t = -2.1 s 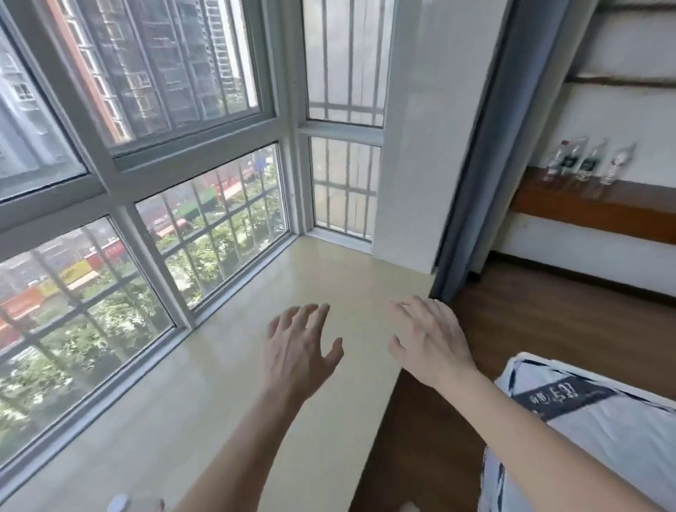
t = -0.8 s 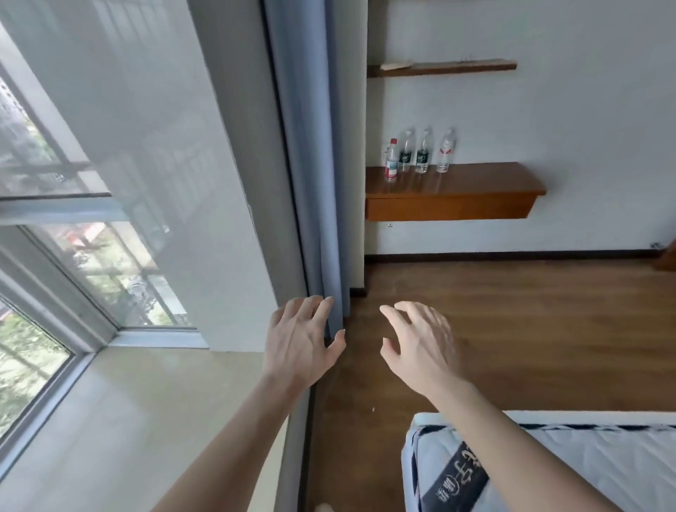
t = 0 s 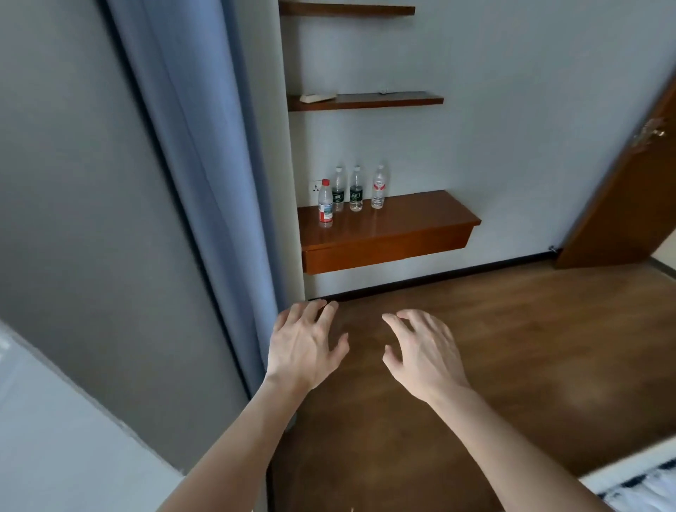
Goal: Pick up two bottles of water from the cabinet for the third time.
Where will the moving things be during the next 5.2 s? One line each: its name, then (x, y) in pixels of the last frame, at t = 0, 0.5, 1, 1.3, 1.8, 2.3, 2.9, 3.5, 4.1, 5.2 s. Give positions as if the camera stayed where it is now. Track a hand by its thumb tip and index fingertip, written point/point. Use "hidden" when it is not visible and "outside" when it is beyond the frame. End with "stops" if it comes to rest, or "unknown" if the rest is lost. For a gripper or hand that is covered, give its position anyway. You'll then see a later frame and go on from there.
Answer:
green-label water bottle: (356, 190) (356, 190) (356, 190) (356, 190) (356, 190) (356, 190) (354, 190) (360, 189) (368, 167) (366, 206)
white-capped red-label water bottle: (379, 187) (379, 187) (379, 187) (379, 187) (379, 187) (379, 187) (379, 184) (384, 185) (396, 160) (361, 191)
left hand: (345, 333)/(331, 306) (380, 255)/(369, 238) (401, 208)/(392, 197) (398, 196)/(390, 187) (382, 177)/(374, 172) (369, 188)/(360, 185) (366, 187)/(350, 187) (370, 184)/(358, 183) (380, 158)/(366, 160) (370, 195)/(364, 197)
right hand: (389, 352)/(389, 322) (395, 271)/(400, 249) (417, 221)/(420, 208) (414, 206)/(417, 197) (396, 180)/(397, 173) (392, 185)/(393, 180) (374, 190)/(379, 184) (377, 188)/(383, 184) (387, 163)/(394, 155) (368, 197)/(348, 191)

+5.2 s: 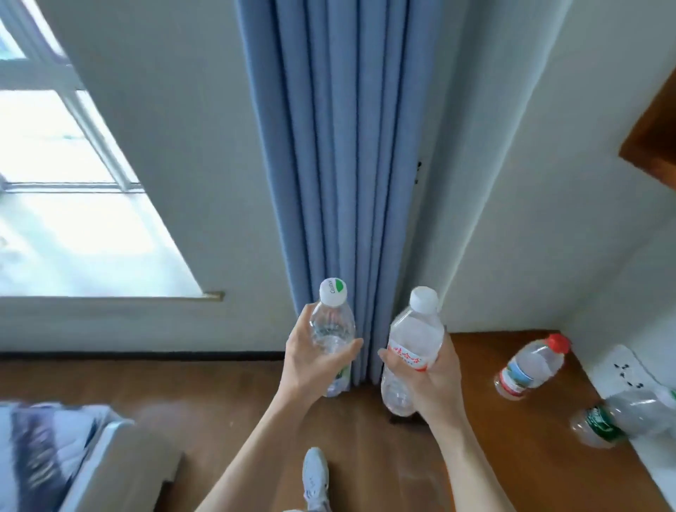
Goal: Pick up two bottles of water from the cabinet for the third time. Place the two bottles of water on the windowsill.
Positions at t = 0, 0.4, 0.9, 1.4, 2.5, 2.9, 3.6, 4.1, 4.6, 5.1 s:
green-label water bottle: (333, 336) (134, 376) outside outside outside outside outside outside outside outside
white-capped red-label water bottle: (412, 348) (239, 345) (93, 302) (26, 280) outside outside outside outside outside outside
left hand: (360, 346)/(338, 321) (173, 363)/(133, 359) (31, 322)/outside outside outside outside outside outside outside outside
right hand: (379, 357)/(408, 322) (206, 367)/(231, 320) (70, 326)/(84, 286) outside/(17, 273) outside outside outside outside outside outside

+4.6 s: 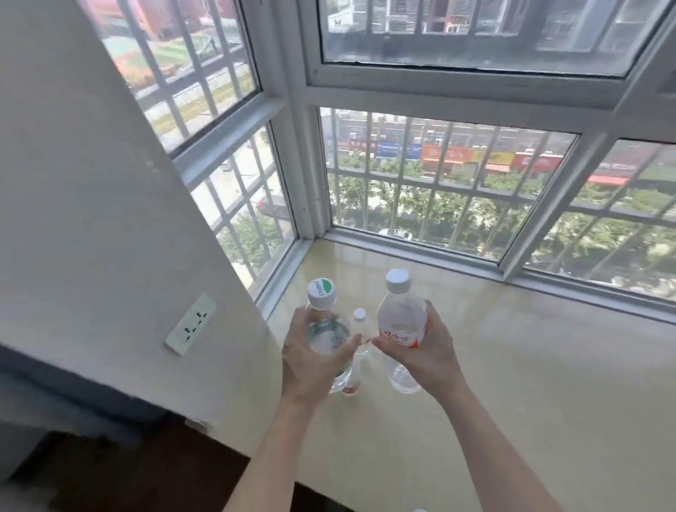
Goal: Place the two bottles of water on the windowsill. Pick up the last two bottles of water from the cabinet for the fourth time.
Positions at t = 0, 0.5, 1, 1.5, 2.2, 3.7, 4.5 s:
green-label water bottle: (327, 335) (400, 340) (407, 354) (412, 344) (413, 350) (426, 365) (426, 365)
white-capped red-label water bottle: (401, 329) (468, 364) (451, 360) (453, 356) (456, 364) (468, 379) (468, 379)
left hand: (361, 340)/(332, 322) (425, 357)/(405, 333) (424, 367)/(409, 349) (426, 357)/(412, 338) (425, 368)/(410, 349) (481, 309)/(477, 255) outside
right hand: (374, 345)/(397, 318) (438, 372)/(465, 360) (431, 366)/(452, 361) (431, 363)/(455, 356) (437, 375)/(458, 365) (524, 323)/(544, 290) outside

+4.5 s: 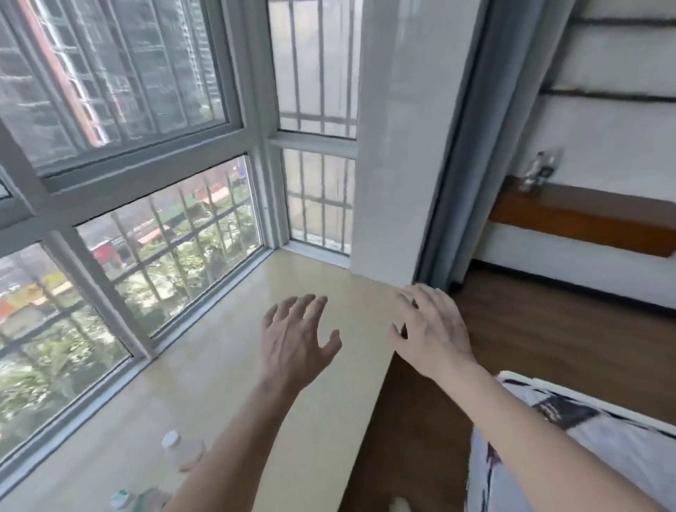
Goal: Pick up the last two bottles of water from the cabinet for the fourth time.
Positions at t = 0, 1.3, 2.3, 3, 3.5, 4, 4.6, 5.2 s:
left hand: (337, 333)/(321, 302) (529, 225)/(520, 214) (563, 174)/(560, 165) (603, 161)/(599, 153) (586, 159)/(579, 152) (554, 171)/(543, 171) (552, 164)/(532, 161) (550, 156)/(532, 155)
right hand: (394, 326)/(397, 301) (556, 240)/(561, 230) (570, 184)/(579, 177) (611, 170)/(616, 165) (595, 160)/(596, 155) (574, 164)/(574, 161) (549, 163)/(553, 161) (553, 158)/(556, 156)

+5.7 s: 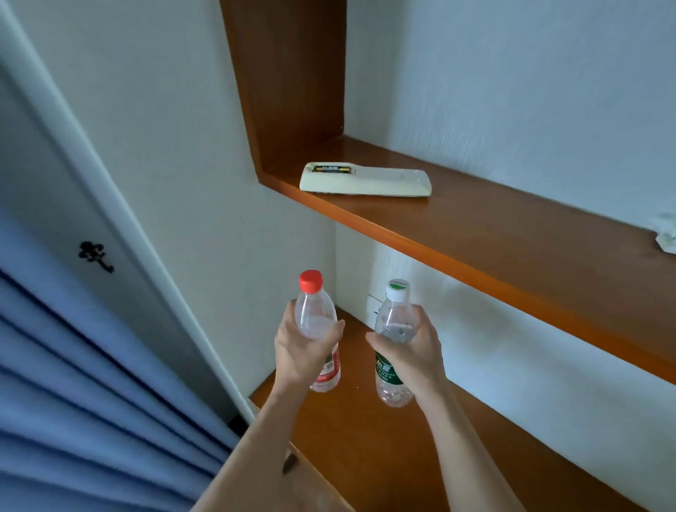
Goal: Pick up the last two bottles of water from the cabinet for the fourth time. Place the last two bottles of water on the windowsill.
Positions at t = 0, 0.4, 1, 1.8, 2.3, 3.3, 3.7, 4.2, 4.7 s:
red-capped water bottle: (317, 330) (199, 397) outside hidden hidden hidden hidden hidden hidden
green-label water bottle: (395, 343) (293, 392) outside hidden hidden hidden hidden hidden hidden
left hand: (344, 324)/(318, 300) (227, 381)/(192, 374) outside unknown
right hand: (364, 337)/(391, 309) (258, 402)/(278, 359) outside unknown

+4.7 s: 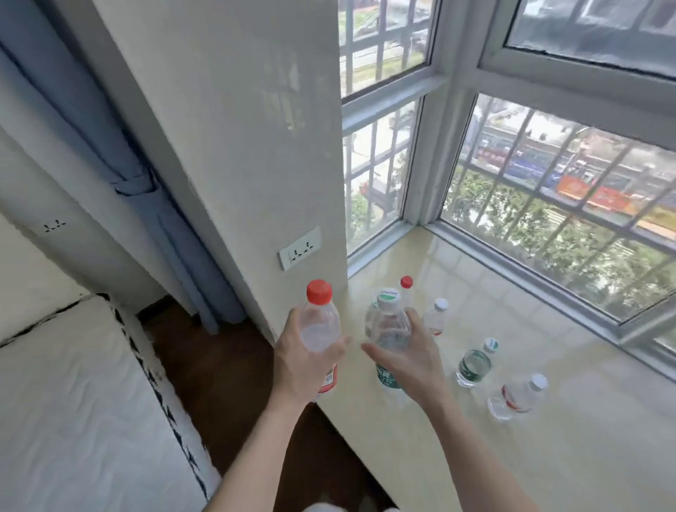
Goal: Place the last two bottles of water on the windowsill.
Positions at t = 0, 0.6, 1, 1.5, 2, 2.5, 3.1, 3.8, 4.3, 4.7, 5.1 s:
red-capped water bottle: (320, 336) (454, 334) (465, 375) (474, 395) (462, 397) stops
green-label water bottle: (391, 339) (544, 388) (536, 422) (515, 420) (510, 437) stops
red-capped water bottle: (409, 348) (409, 348) (409, 348) (409, 348) (409, 348) (409, 348) (409, 348) (413, 354) (413, 358) (410, 362) (408, 352)
left hand: (353, 340)/(325, 318) (469, 372)/(463, 338) (469, 414)/(465, 385) (479, 424)/(474, 391) (462, 427)/(455, 401) (454, 429)/(453, 402) (404, 433)/(403, 394) (376, 345)/(371, 319) (378, 345)/(374, 332) (366, 353)/(369, 330) (362, 310)/(367, 292)
right hand: (362, 348)/(383, 322) (494, 397)/(533, 390) (498, 426)/(525, 433) (486, 416)/(514, 421) (473, 441)/(498, 442) (468, 440)/(490, 440) (449, 488)/(482, 485) (393, 360)/(424, 362) (392, 359)/(411, 362) (388, 374)/(416, 366) (424, 370)/(444, 356)

